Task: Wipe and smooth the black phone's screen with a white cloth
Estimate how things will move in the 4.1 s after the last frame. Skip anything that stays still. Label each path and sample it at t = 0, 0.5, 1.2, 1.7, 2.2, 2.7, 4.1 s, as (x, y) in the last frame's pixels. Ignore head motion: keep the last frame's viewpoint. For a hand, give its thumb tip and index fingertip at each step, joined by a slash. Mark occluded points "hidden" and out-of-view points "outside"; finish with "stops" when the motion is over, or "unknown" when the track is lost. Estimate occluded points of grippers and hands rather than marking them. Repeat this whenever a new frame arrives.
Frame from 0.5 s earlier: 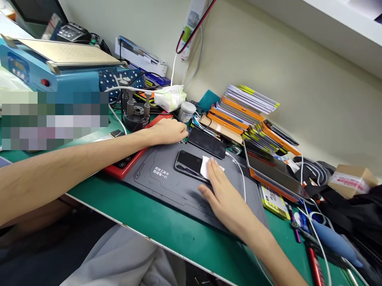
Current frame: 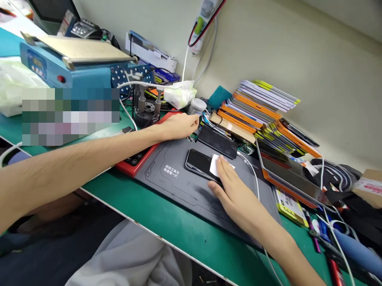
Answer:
white cloth: (221, 168) (227, 169) (229, 175) (229, 175) (228, 174) (226, 172) (197, 164)
left hand: (194, 127)/(194, 129) (195, 138)/(195, 138) (194, 134)/(195, 134) (193, 136)/(195, 138) (195, 132)/(197, 133) (193, 140)/(195, 140) (198, 136)/(193, 136)
right hand: (209, 187)/(216, 161) (231, 181)/(221, 165) (231, 183)/(221, 169) (230, 184)/(221, 168) (230, 181)/(220, 168) (229, 180)/(219, 166) (183, 184)/(187, 156)

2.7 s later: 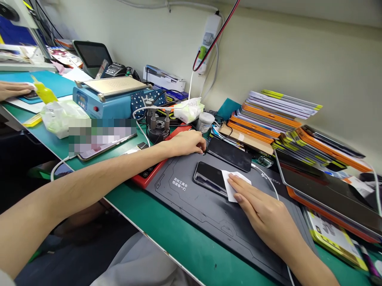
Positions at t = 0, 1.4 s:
white cloth: (236, 186) (203, 177)
right hand: (239, 195)/(228, 179) (188, 197)/(194, 169)

